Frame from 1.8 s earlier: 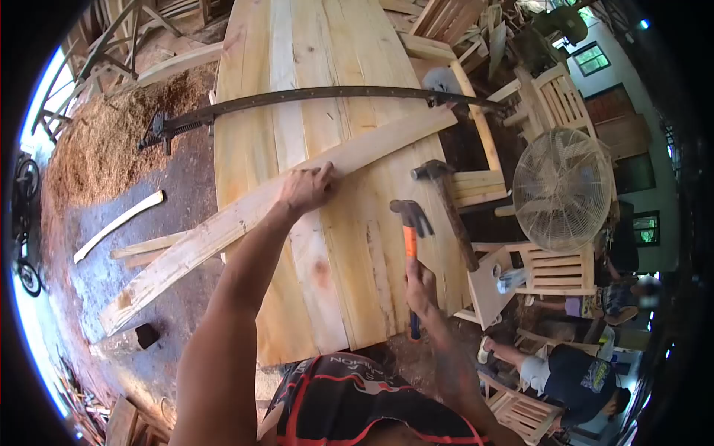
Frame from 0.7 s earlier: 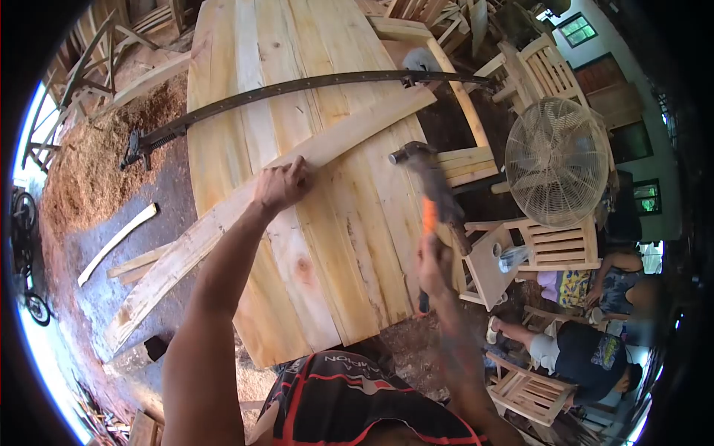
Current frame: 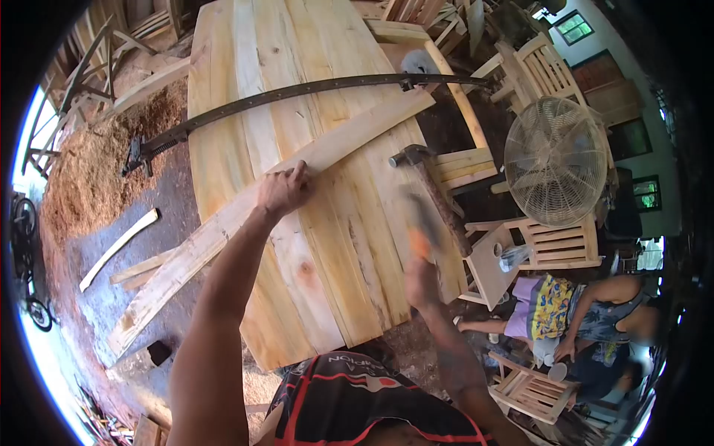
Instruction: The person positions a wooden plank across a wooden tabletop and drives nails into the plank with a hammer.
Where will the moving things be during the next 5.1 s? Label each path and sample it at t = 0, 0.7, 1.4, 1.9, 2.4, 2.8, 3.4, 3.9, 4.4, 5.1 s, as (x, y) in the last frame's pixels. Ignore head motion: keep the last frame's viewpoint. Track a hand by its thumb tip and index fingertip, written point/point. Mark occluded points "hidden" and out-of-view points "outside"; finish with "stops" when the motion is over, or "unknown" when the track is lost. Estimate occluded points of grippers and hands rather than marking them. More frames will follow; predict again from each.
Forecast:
orange-handled claw hammer: (419, 240) (402, 255) (371, 250) (367, 245) (369, 246) (363, 248) (373, 243) (368, 266) (370, 271) (399, 250)
right hand: (445, 277)/(425, 266) (402, 264)/(401, 282) (372, 261)/(358, 279) (366, 260)/(350, 281) (370, 250)/(354, 272) (365, 261)/(362, 275) (371, 256)/(366, 278) (366, 277)/(365, 292) (373, 286)/(367, 282) (392, 281)/(385, 291)

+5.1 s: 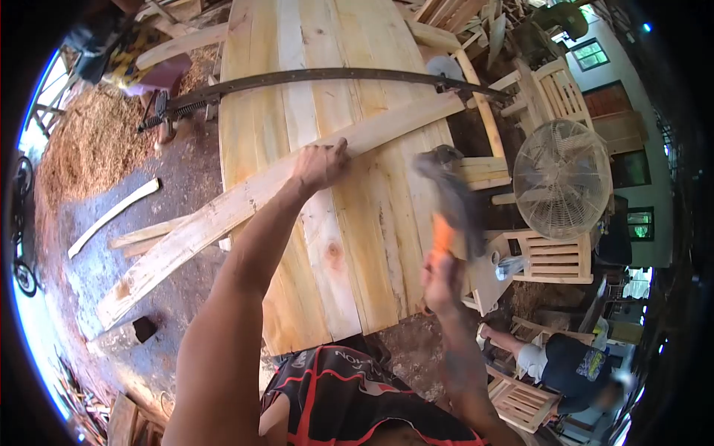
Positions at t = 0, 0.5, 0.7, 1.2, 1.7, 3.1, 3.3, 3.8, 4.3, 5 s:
orange-handled claw hammer: (444, 234) (471, 230) (418, 245) (396, 237) (410, 260) (385, 238) (494, 275) (367, 285) (443, 343) (370, 234)
small bunch of nails: hidden hidden hidden hidden hidden hidden hidden (322, 140) (269, 140) (269, 141)
left hand: (345, 163)/(338, 150) (346, 164)/(340, 149) (346, 164)/(338, 149) (348, 163)/(339, 149) (347, 162)/(340, 148) (346, 163)/(339, 147) (347, 166)/(342, 152) (334, 143)/(324, 143) (277, 149)/(267, 146) (275, 153)/(268, 151)
right hand: (439, 261)/(422, 274) (468, 259)/(432, 276) (445, 282)/(416, 272) (397, 250)/(393, 270) (415, 285)/(393, 306) (386, 250)/(373, 277) (477, 296)/(438, 281) (365, 304)/(366, 313) (433, 368)/(390, 318) (368, 255)/(369, 281)

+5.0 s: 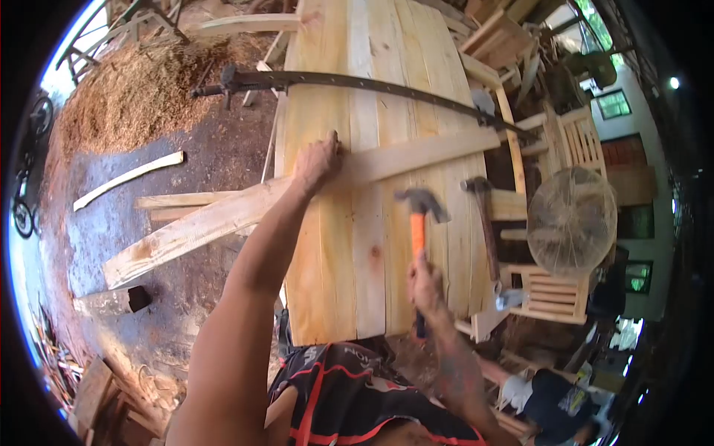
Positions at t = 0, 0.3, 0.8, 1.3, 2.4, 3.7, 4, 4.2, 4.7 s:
orange-handled claw hammer: (418, 239) (485, 284) (396, 259) (400, 244) (493, 258) (435, 256) (368, 254) (424, 246) (432, 243)
right hand: (415, 257)/(409, 281) (469, 288)/(443, 282) (401, 274)/(385, 302) (404, 255)/(394, 281) (482, 280)/(443, 287) (444, 289)/(411, 299) (390, 288)/(382, 296) (429, 275)/(406, 285) (435, 272)/(415, 290)

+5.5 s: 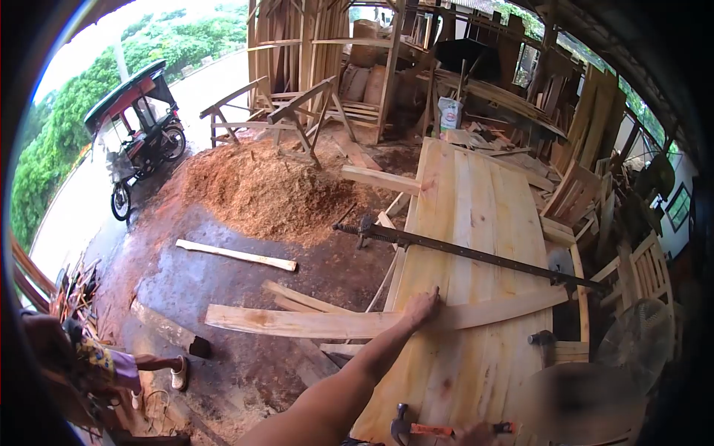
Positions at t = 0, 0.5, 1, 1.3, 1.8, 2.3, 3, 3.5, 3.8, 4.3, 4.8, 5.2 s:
orange-handled claw hammer: (433, 429) (434, 422) (451, 400) (451, 398) (433, 431) (440, 420) (431, 422) (532, 370) (449, 378) (447, 392) (484, 405) (482, 411)
small bunch of nails: hidden hidden hidden hidden hidden (438, 288) (437, 287) (438, 287) (437, 287) (438, 333) (437, 384) (443, 422)
left hand: (438, 300)/(433, 293) (440, 298)/(433, 292) (440, 297)/(433, 293) (440, 298)/(433, 293) (434, 301)/(434, 289) (442, 296)/(434, 293) (440, 294)/(433, 292) (439, 296)/(433, 293) (440, 299)/(433, 295) (441, 292)/(435, 289) (434, 380)/(438, 387) (443, 415)/(445, 418)
right hand: (441, 438)/(459, 430) (447, 424)/(457, 418) (461, 407)/(469, 405) (461, 395)/(470, 394) (446, 429)/(456, 422) (448, 421)/(461, 416) (442, 419)/(455, 412) (519, 381)/(505, 381) (455, 385)/(454, 394) (444, 403)/(448, 406) (485, 419)/(489, 420) (435, 432)/(436, 428)

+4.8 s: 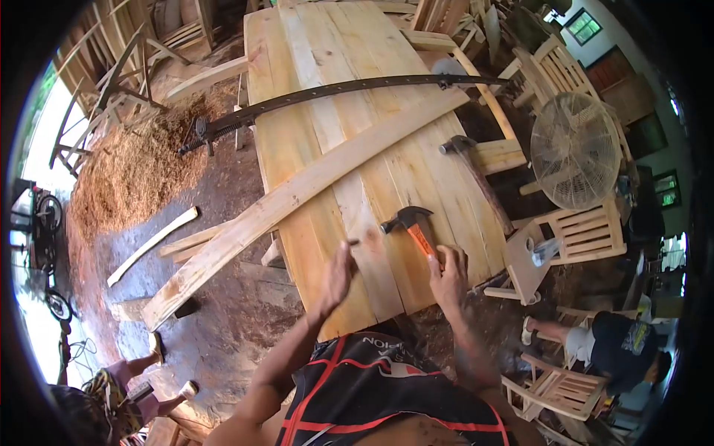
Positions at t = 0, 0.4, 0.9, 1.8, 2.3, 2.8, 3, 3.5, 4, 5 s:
orange-handled claw hammer: (422, 241) (424, 248) (424, 248) (407, 258) (395, 256) (335, 231) (349, 222) (409, 212) (386, 200) (381, 196)
small bunch of nails: (351, 242) (382, 282) (361, 276) (312, 217) (301, 209) (305, 209) (304, 209) (286, 236) (297, 248) (299, 247)
left hand: (342, 240)/(357, 243) (374, 275)/(385, 275) (355, 281)/(358, 275) (316, 220)/(315, 215) (307, 215)/(307, 209) (309, 216)/(309, 211) (310, 215)/(310, 212) (280, 229)/(283, 226) (291, 251)/(299, 250) (292, 249)/(302, 251)
right hand: (430, 257)/(436, 255) (379, 297)/(379, 292) (368, 276)/(361, 280) (410, 269)/(405, 279) (389, 274)/(393, 285) (345, 245)/(348, 258) (356, 239)/(355, 256) (410, 244)/(385, 250) (388, 234)/(371, 243) (388, 221)/(375, 239)

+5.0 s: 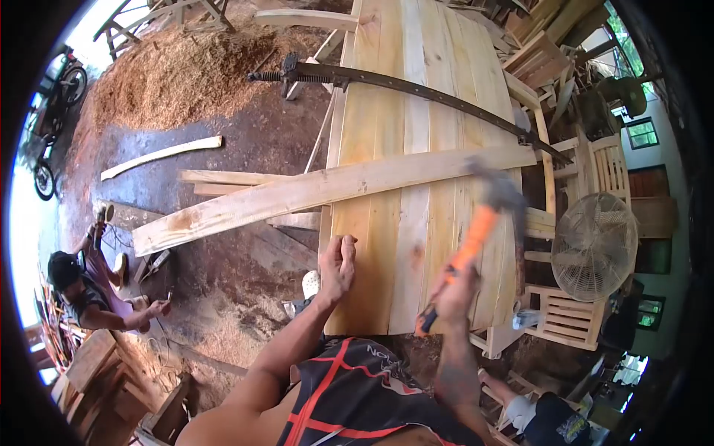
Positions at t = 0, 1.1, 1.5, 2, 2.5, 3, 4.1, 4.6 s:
orange-handled claw hammer: (476, 236) (432, 303) (439, 304) (467, 283) stops
small bunch of nails: (354, 239) (354, 240) (325, 220) hidden hidden hidden hidden hidden
left hand: (347, 239)/(353, 243) (349, 236)/(355, 243) (308, 218)/(319, 226) (346, 284)/(358, 292) (481, 300)/(483, 295) (243, 258)/(243, 253) (348, 283)/(324, 266) (339, 228)/(332, 196)
right hand: (475, 262)/(447, 269) (435, 316)/(422, 332) (446, 317)/(428, 329) (468, 277)/(458, 281) (460, 260)/(456, 271) (483, 273)/(484, 277) (476, 273)/(479, 278) (476, 274)/(479, 279)

